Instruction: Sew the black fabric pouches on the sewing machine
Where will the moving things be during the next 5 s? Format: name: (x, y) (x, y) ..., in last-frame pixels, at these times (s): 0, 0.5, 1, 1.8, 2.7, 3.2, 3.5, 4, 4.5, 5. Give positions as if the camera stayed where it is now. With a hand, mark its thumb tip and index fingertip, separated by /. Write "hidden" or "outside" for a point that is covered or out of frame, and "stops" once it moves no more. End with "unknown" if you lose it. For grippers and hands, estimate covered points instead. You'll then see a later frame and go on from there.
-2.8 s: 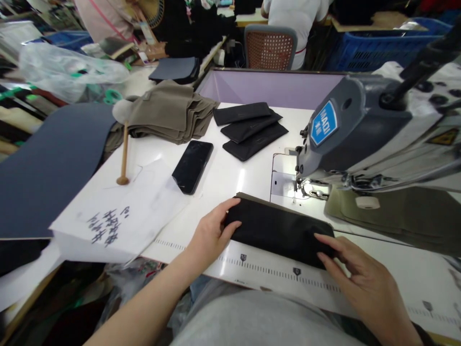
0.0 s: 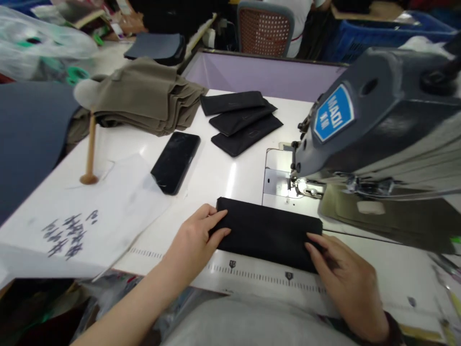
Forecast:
black fabric pouch piece with olive reverse: (268, 234) (267, 232) (266, 231) (270, 233) (258, 231) (273, 195) (277, 183) (281, 179) (282, 177) (283, 173)
left hand: (226, 227)/(230, 213) (230, 226)/(230, 213) (230, 224)/(230, 213) (275, 242)/(262, 229) (233, 234)/(223, 198) (274, 208)/(265, 183) (284, 203)/(285, 192) (290, 204)/(289, 185) (289, 202)/(290, 184) (288, 201)/(288, 185)
right hand: (314, 248)/(309, 238) (315, 246)/(309, 238) (316, 244)/(309, 236) (295, 239)/(281, 228) (275, 248)/(274, 220) (304, 235)/(294, 220) (306, 225)/(295, 218) (303, 218)/(295, 208) stops

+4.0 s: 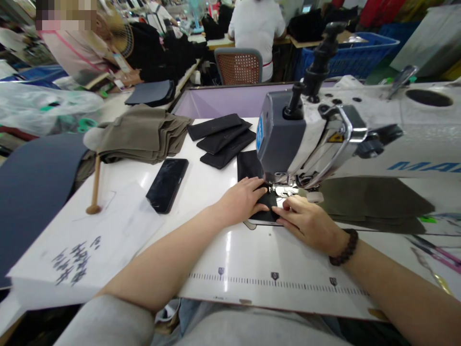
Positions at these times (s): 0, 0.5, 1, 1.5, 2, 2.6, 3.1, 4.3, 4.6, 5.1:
black fabric pouch piece with olive reverse: (258, 186) (258, 184) (258, 181) (255, 180) (254, 172) (253, 165) (230, 189) (231, 195) (231, 187) (231, 180)
left hand: (269, 208)/(267, 191) (267, 206)/(267, 190) (266, 205)/(266, 191) (266, 216)/(265, 214) (265, 204)/(265, 203) (264, 195)/(263, 195) (266, 225)/(257, 217) (264, 217)/(267, 213) (264, 208)/(266, 205) (262, 197)/(262, 198)
right hand: (279, 219)/(273, 210) (278, 218)/(271, 210) (277, 219)/(272, 209) (278, 223)/(273, 215) (276, 213)/(272, 202) (275, 213)/(272, 201) (278, 215)/(274, 208) (276, 221)/(273, 212) (274, 216)/(272, 205) (275, 215)/(273, 203)

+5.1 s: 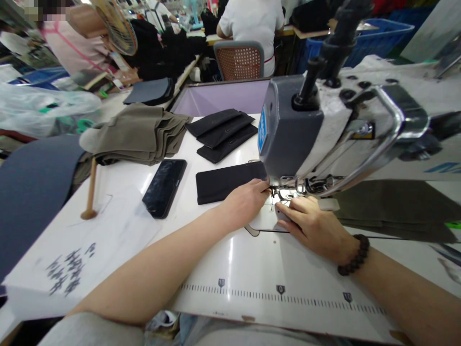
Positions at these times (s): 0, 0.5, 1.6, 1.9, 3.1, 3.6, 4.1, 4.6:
black fabric pouch piece with olive reverse: (232, 182) (231, 181) (256, 199) (258, 192) (260, 184) (258, 182) (256, 174) (255, 166)
left hand: (266, 200)/(266, 201) (255, 197)/(261, 184) (271, 214)/(267, 197) (273, 209)/(271, 189) (272, 199)/(272, 187) (274, 220)/(270, 221) (271, 210)/(272, 209) (269, 203)/(271, 197)
right hand: (281, 221)/(278, 207) (280, 220)/(277, 208) (284, 230)/(279, 224) (283, 223)/(278, 216) (281, 215)/(278, 205) (283, 227)/(279, 222) (281, 218)/(278, 208) (281, 215)/(279, 207)

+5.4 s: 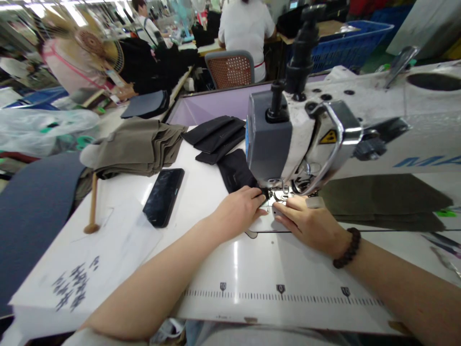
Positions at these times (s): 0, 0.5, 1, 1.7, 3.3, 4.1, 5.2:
black fabric pouch piece with olive reverse: (241, 173) (231, 218) (231, 208) (227, 187) (223, 163) stops
black fabric pouch piece with olive reverse: (384, 197) (384, 197) (384, 197) (384, 197) (366, 192) (392, 273) (255, 255)
left hand: (267, 212)/(264, 203) (267, 242)/(269, 236) (264, 230)/(271, 224) (261, 200)/(266, 199) (262, 281)/(274, 274) (282, 287)/(303, 265) (215, 248)/(222, 247)
right hand: (279, 215)/(277, 209) (279, 242)/(279, 238) (278, 231)/(276, 224) (278, 222)/(275, 211) (354, 204)/(354, 209) (422, 327)/(430, 338) (298, 255)/(301, 218)

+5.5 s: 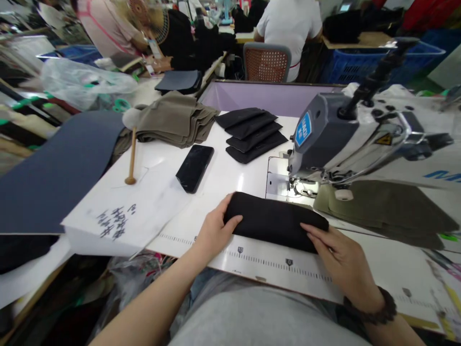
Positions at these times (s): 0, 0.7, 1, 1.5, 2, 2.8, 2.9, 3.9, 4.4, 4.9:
black fabric pouch piece with olive reverse: (277, 220) (270, 218) (271, 219) (271, 220) (271, 218) (267, 216) (267, 216) (271, 219) stops
left hand: (237, 215)/(235, 196) (233, 222)/(238, 209) (234, 223)/(238, 210) (234, 224)/(237, 209) (234, 222)/(236, 208) (234, 212)/(236, 209) (235, 212)/(236, 209) (231, 214)/(242, 208) (269, 224)/(265, 210) (268, 232)/(262, 200)
right hand: (313, 237)/(301, 226) (301, 228)/(296, 215) (300, 227)/(296, 214) (298, 228)/(297, 215) (296, 227)/(296, 214) (300, 223)/(297, 213) (301, 223)/(296, 213) (307, 219)/(304, 212) (283, 229)/(283, 209) (281, 231)/(279, 208)

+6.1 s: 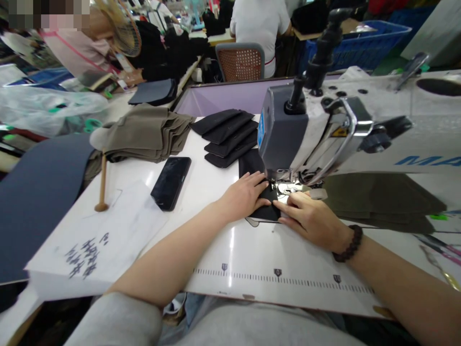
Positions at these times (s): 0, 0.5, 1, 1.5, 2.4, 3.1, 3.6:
black fabric pouch piece with olive reverse: (259, 185) (260, 181) (260, 181) (259, 178) (257, 168) (255, 163) (234, 201)
left hand: (271, 202)/(268, 184) (270, 198)/(269, 183) (270, 197)/(268, 184) (270, 210)/(270, 204) (268, 200)/(271, 197) (268, 194)/(269, 190) (271, 234)/(269, 222)

